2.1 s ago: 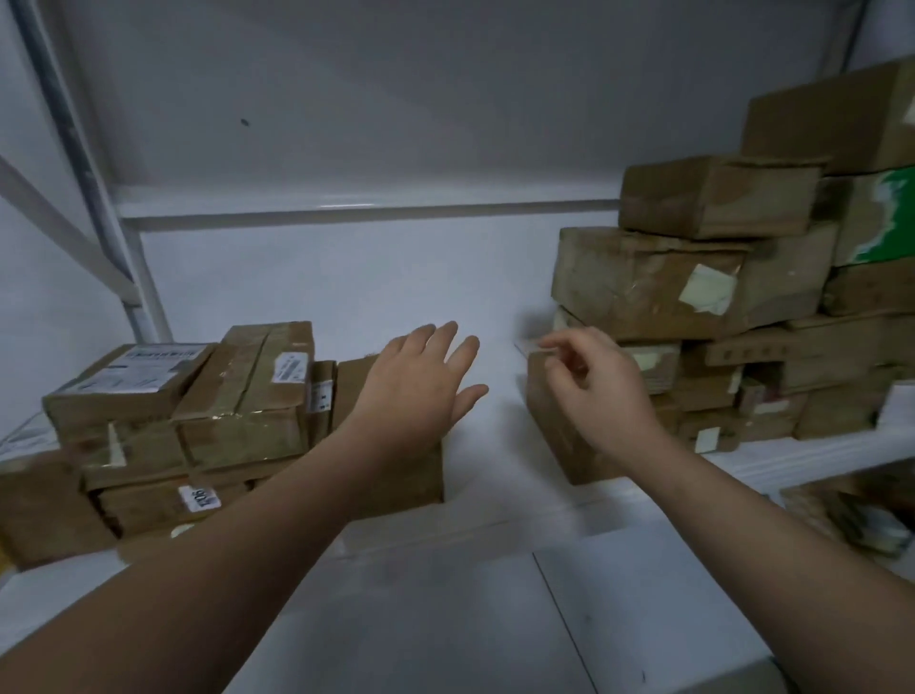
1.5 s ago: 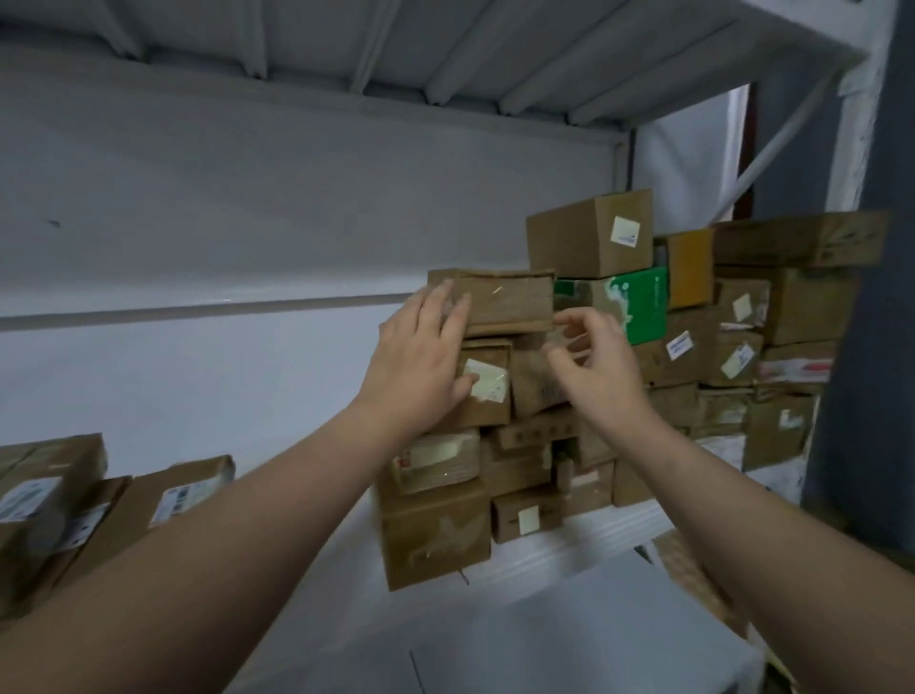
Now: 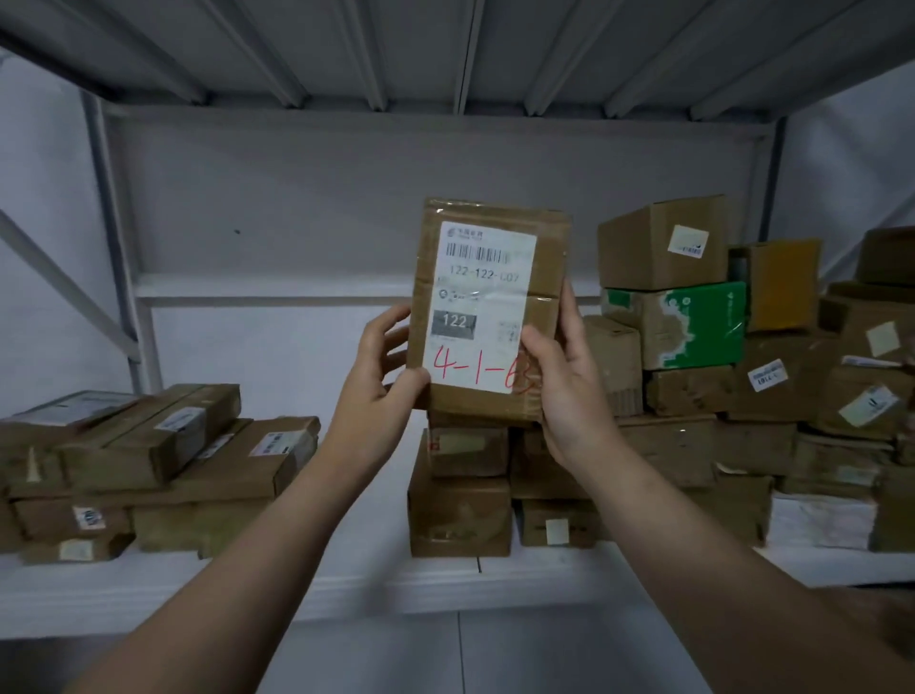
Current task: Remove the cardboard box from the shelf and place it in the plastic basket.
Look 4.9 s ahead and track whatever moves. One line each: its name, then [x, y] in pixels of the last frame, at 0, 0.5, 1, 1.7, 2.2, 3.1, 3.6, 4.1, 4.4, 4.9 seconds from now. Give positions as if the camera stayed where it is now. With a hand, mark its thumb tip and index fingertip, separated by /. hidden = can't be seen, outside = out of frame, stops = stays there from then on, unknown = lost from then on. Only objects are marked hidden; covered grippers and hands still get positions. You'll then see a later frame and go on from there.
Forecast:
cardboard box marked 4-1-6 in red: [486, 310] [451, 308] [283, 381] [249, 397] [244, 427] [230, 429] stops
taped cardboard box with 122 label and sticky note: [504, 375] [504, 375] [504, 375] [504, 375] [504, 375] [501, 374] [464, 348] [435, 300] [440, 302] [427, 348]
left hand: [432, 356]/[419, 300] [386, 366]/[369, 304] [197, 441]/[188, 405] [168, 423]/[174, 387] [189, 425]/[201, 397] [465, 391]/[445, 317] [437, 385]/[413, 328] [396, 364]/[367, 306] [394, 346]/[384, 313] [351, 392]/[344, 364]
right hand: [521, 328]/[552, 271] [485, 335]/[512, 278] [258, 464]/[276, 402] [233, 429]/[236, 388] [235, 434]/[255, 390] [523, 384]/[553, 343] [525, 366]/[508, 353] [481, 342]/[460, 340] [438, 361]/[475, 323] [440, 377]/[448, 349]

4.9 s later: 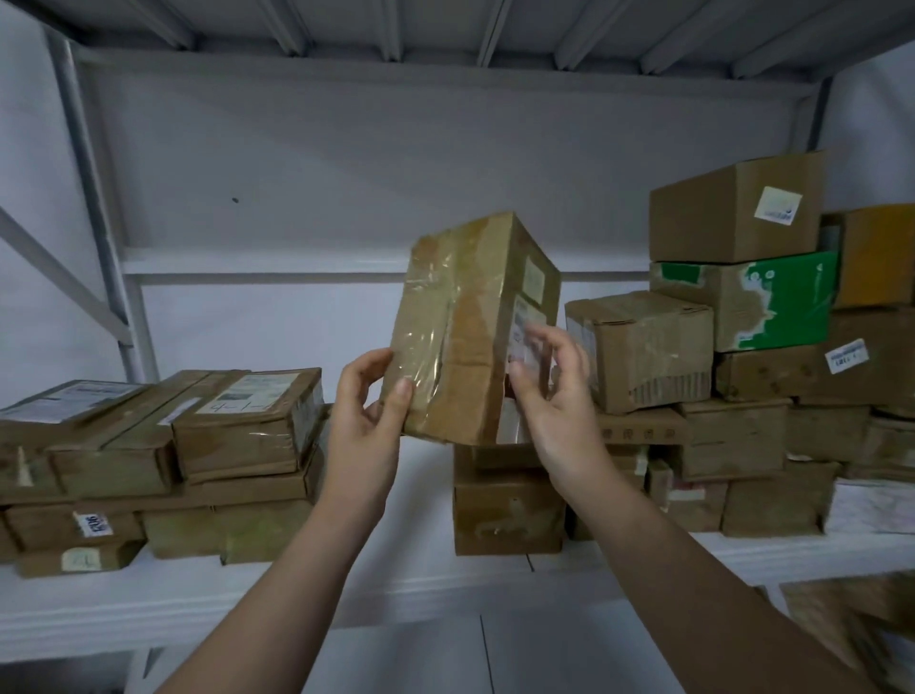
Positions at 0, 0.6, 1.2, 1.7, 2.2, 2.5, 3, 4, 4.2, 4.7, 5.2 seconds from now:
taped cardboard box with 122 label and sticky note: [472, 329] [438, 319] [390, 356] [377, 493] outside outside outside outside outside outside outside
left hand: [404, 382]/[393, 350] [411, 369]/[383, 340] [325, 407]/[336, 383] [257, 568]/[279, 555] outside outside unknown
right hand: [506, 363]/[517, 331] [488, 363]/[510, 310] [449, 397]/[462, 345] [395, 576]/[424, 500] outside unknown

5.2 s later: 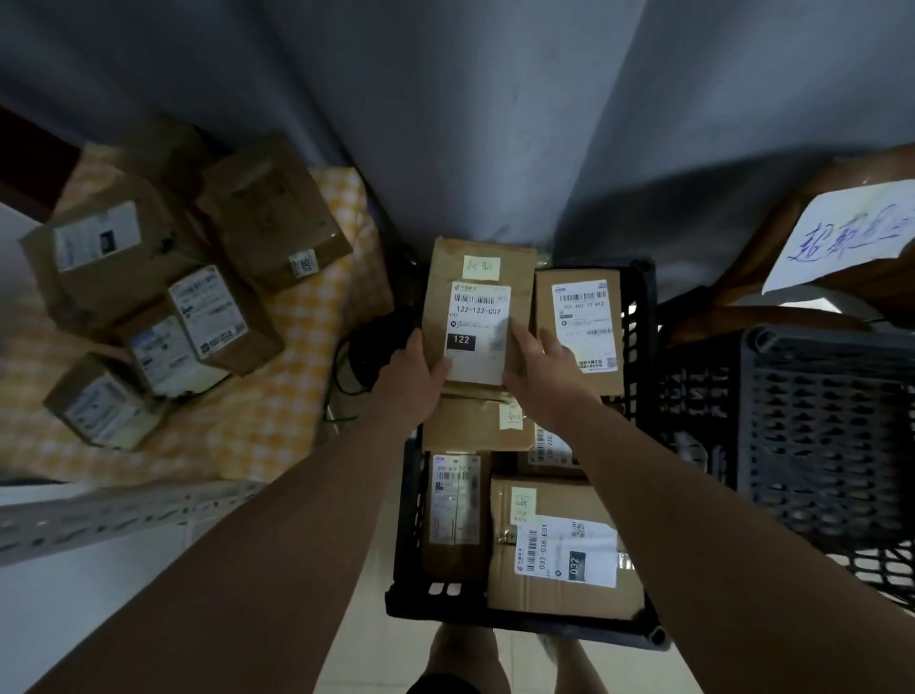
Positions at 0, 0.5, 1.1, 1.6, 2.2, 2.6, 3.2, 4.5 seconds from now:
taped cardboard box with 122 label and sticky note: [478, 315] [450, 321] [450, 321] hidden hidden hidden hidden hidden
left hand: [449, 356]/[419, 323] [371, 399]/[325, 339] unknown
right hand: [506, 367]/[517, 314] [500, 367]/[477, 273] unknown

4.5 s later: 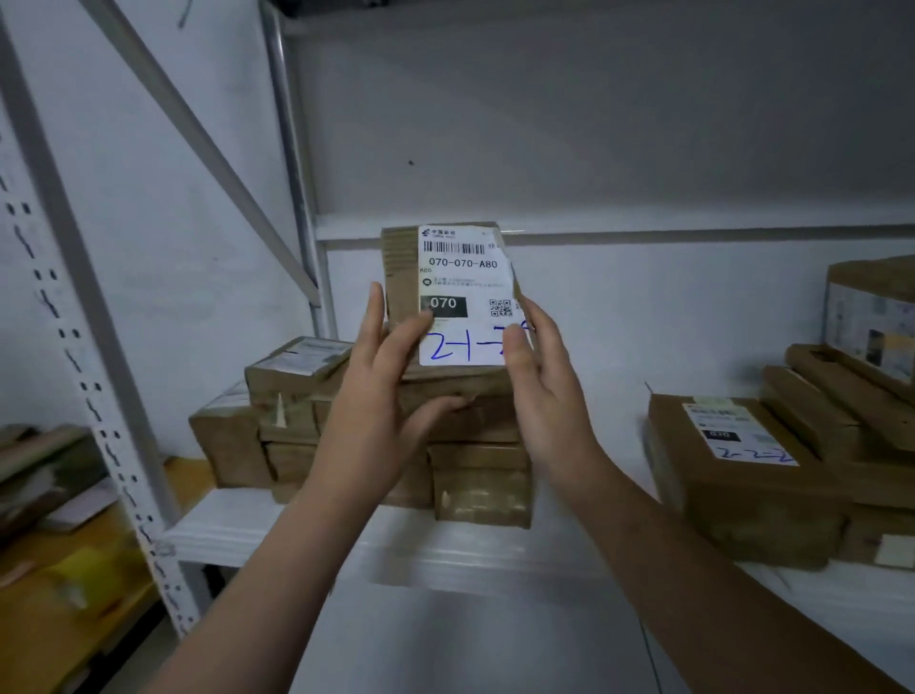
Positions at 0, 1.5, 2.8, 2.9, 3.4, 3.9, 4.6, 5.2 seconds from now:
small taped cardboard box with 070 label: [450, 301] [376, 340] [376, 340] [376, 340] [376, 340] [376, 340] [376, 340] hidden
cardboard box marked 2-2-2 in blue: [736, 472] [736, 472] [751, 458] [757, 472] [822, 525] [819, 569] outside hidden
left hand: [460, 403]/[432, 308] [488, 409]/[482, 359] [711, 523]/[701, 527] [687, 491]/[662, 499] [710, 493]/[712, 475] [771, 571]/[698, 508] outside unknown
right hand: [503, 325]/[503, 290] [520, 405]/[522, 393] [826, 520]/[824, 488] [834, 526]/[834, 504] outside/[861, 491] outside outside unknown

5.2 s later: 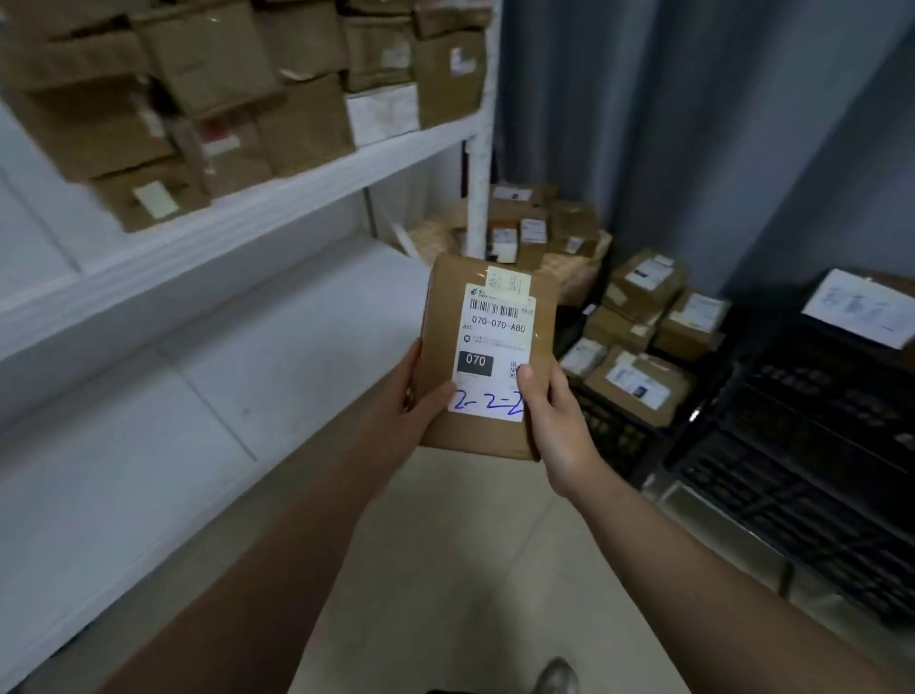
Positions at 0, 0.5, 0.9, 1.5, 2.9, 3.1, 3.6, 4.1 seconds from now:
cardboard box marked 2-2-2 in blue: [486, 356] [687, 347] [657, 320] [718, 288] [744, 246] [744, 246] [744, 246] hidden
left hand: [456, 383]/[438, 336] [651, 346]/[650, 335] [630, 316]/[625, 312] [689, 299]/[680, 282] [703, 181]/[705, 154] [707, 144]/[700, 116] [611, 139]/[591, 99] [247, 167]/[187, 109]
right hand: [517, 364]/[517, 343] [695, 370]/[708, 364] [671, 331]/[675, 332] [725, 293]/[745, 304] [742, 187]/[753, 169] [759, 148]/[766, 127] [639, 136]/[631, 116] [303, 130]/[286, 77]

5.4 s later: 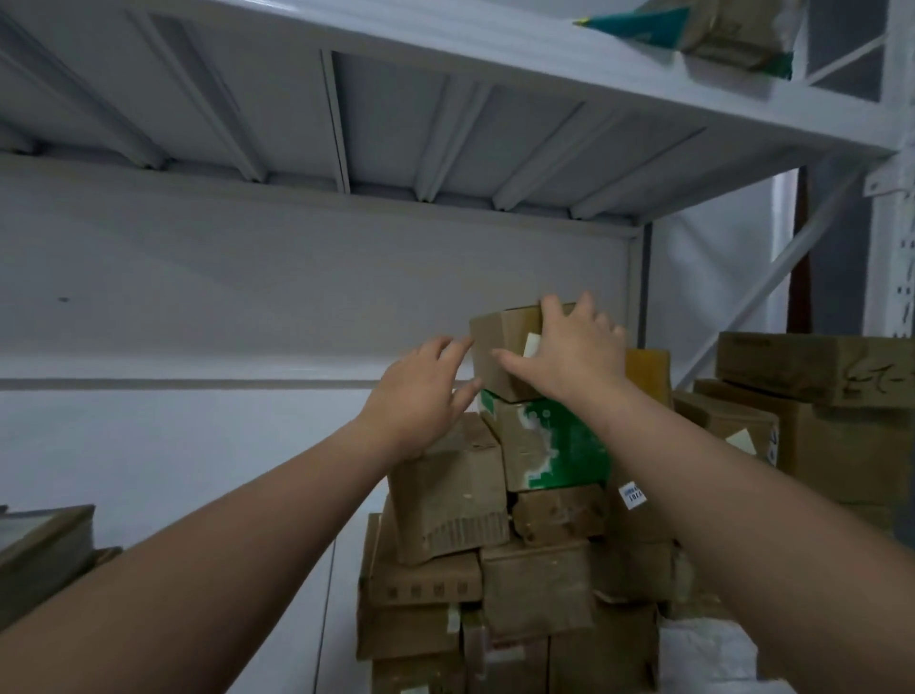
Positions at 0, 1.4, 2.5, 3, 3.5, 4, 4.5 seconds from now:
cardboard box marked 4-1-15 in red: [512, 351] [188, 476] [141, 674] [117, 657] [104, 663] stops
cardboard box with printed stripes: [449, 489] [449, 489] [449, 489] [449, 489] [449, 489] [448, 481] [443, 466]
left hand: [482, 373]/[472, 326] [104, 488]/[129, 454] outside outside [139, 680]/[173, 629] [420, 564]/[393, 471] [434, 493]/[400, 444]
right hand: [492, 343]/[545, 289] [191, 483]/[220, 440] outside/[162, 650] outside/[127, 659] [241, 634]/[245, 593] [466, 576]/[465, 545] [495, 532]/[491, 499]

